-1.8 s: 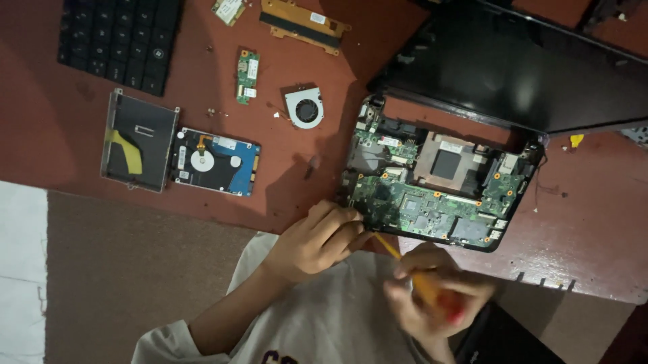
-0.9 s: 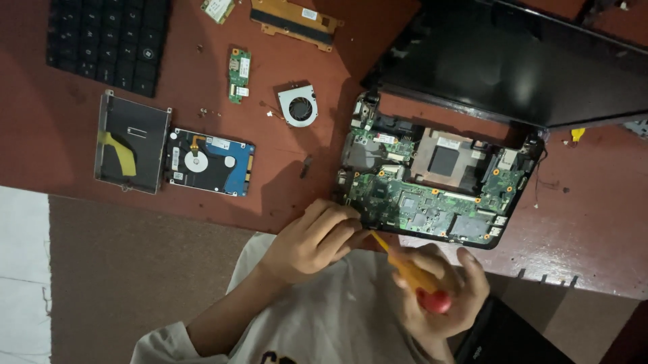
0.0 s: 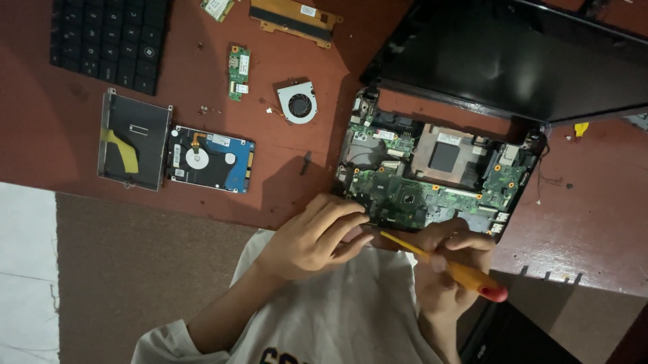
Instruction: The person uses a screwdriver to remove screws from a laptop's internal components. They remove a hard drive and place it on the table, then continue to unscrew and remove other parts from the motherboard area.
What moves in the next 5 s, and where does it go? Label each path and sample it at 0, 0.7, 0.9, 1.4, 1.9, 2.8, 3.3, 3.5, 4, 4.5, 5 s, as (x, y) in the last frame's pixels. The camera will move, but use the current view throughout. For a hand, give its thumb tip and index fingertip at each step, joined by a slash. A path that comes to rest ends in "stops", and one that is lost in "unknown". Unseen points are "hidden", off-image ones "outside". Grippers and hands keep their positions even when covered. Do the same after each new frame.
orange screwdriver with red cap: (454, 269) (459, 251) (455, 247) (460, 246) (439, 252) (409, 226) (403, 227) (402, 230) (416, 225) stops
left hand: (372, 237)/(360, 218) (332, 224)/(329, 210) (275, 175)/(276, 164) (263, 174)/(274, 156) (345, 225)/(362, 219) (363, 226)/(359, 228) (356, 221)/(361, 225) (368, 227)/(370, 232) (326, 229)/(333, 221) (265, 168)/(264, 167) (270, 172)/(266, 168)
right hand: (447, 274)/(449, 247) (455, 243)/(452, 231) (437, 236)/(449, 228) (453, 238)/(454, 228) (416, 239)/(408, 223) (388, 225)/(386, 215) (391, 232)/(388, 216) (391, 233)/(387, 214) (393, 225)/(391, 214) stops

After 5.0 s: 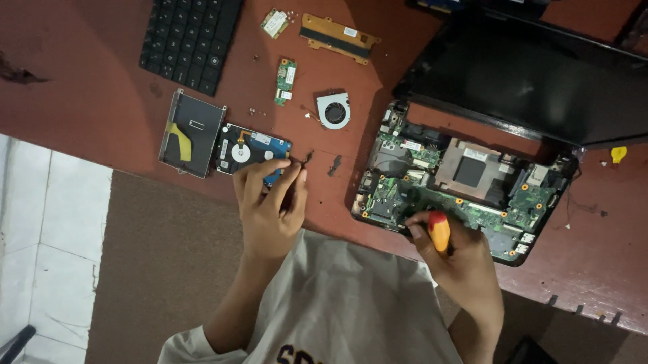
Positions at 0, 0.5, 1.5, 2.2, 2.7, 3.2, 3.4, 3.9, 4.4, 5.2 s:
orange screwdriver with red cap: (438, 233) (439, 232) (611, 288) (585, 259) (559, 258) (556, 259) (557, 258) (556, 257) (547, 273) (611, 257)
left hand: (303, 170)/(300, 166) (304, 172)/(300, 169) (404, 240)/(426, 226) (413, 235)/(406, 238) (296, 175)/(295, 162) (319, 184)/(324, 179) (307, 185)/(323, 176) (307, 180)/(328, 169) (299, 187)/(298, 190) (399, 216)/(415, 211)
right hand: (416, 231)/(412, 223) (417, 229)/(413, 222) (596, 284)/(615, 256) (556, 255)/(571, 232) (526, 240)/(550, 250) (526, 240)/(549, 253) (528, 240)/(554, 238) (526, 239)/(549, 252) (532, 159)/(483, 213) (592, 246)/(598, 247)

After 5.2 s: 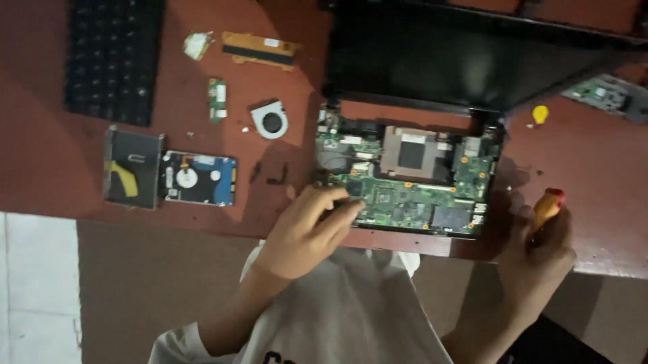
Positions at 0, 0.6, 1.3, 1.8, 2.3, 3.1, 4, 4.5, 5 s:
orange screwdriver with red cap: (544, 214) (530, 197) (531, 207) stops
thin dark cable with connector: (343, 160) (343, 160) hidden hidden (343, 168) (346, 170) (367, 164) (374, 165) (376, 162)
left hand: (346, 213)/(358, 206) (324, 192)/(347, 182) (350, 181)/(335, 182) (353, 177)/(331, 183) (353, 176)/(330, 180) (355, 178)/(332, 186) (357, 176)/(364, 163) (370, 171)/(375, 165) (369, 166)/(379, 157)
right hand: (528, 207)/(535, 207) (521, 190)/(545, 188) (482, 204)/(490, 194) (377, 187)/(375, 165) (380, 184)/(373, 183) (379, 184)/(373, 186) (379, 170)/(372, 160) (383, 166)/(372, 158) (384, 163)/(380, 156)

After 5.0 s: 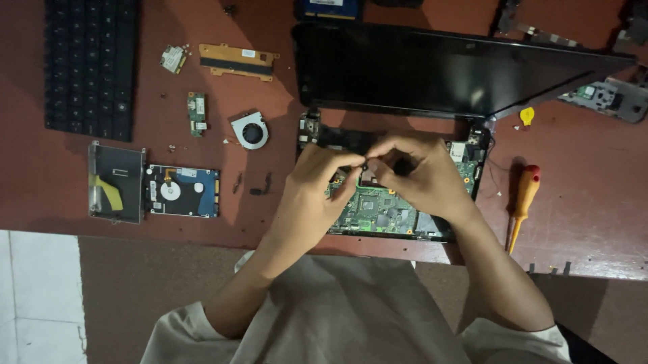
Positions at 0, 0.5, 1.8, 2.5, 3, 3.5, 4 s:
green L-shaped motherboard: (394, 205) (394, 205) (394, 205) (394, 205) (400, 210) (402, 211) (408, 217)
thin dark cable with connector: (363, 165) (366, 159) (331, 170) hidden hidden hidden hidden
left hand: (356, 169)/(364, 160) (351, 163)/(372, 144) (329, 199)/(327, 193) (322, 185)/(325, 188) (315, 181)/(326, 186) (328, 192)/(338, 178) (321, 192)/(337, 172)
right hand: (371, 166)/(366, 159) (376, 158)/(367, 143) (362, 196)/(358, 186) (378, 239)/(392, 186) (376, 242)/(383, 202) (372, 240)/(377, 205) (378, 255)/(380, 217)

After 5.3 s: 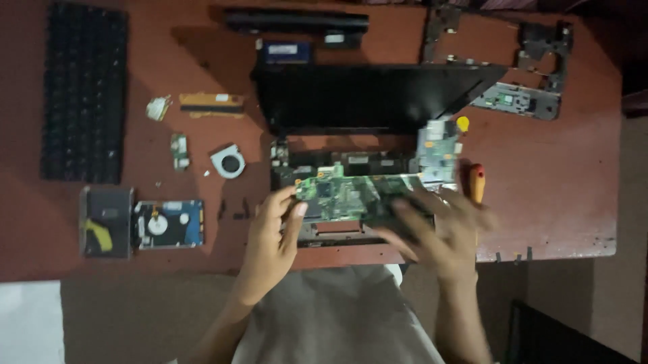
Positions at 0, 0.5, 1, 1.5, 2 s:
green L-shaped motherboard: (377, 195) (377, 196) (367, 199) (376, 213) (440, 240)
left hand: (301, 208)/(297, 187) (294, 205)/(291, 184) (317, 226)/(281, 184) (326, 238)/(299, 186) (335, 244)/(288, 167)
right hand: (385, 224)/(414, 205) (459, 217)/(453, 193) (443, 214)/(430, 198) (441, 253)/(438, 202) (392, 316)/(412, 258)

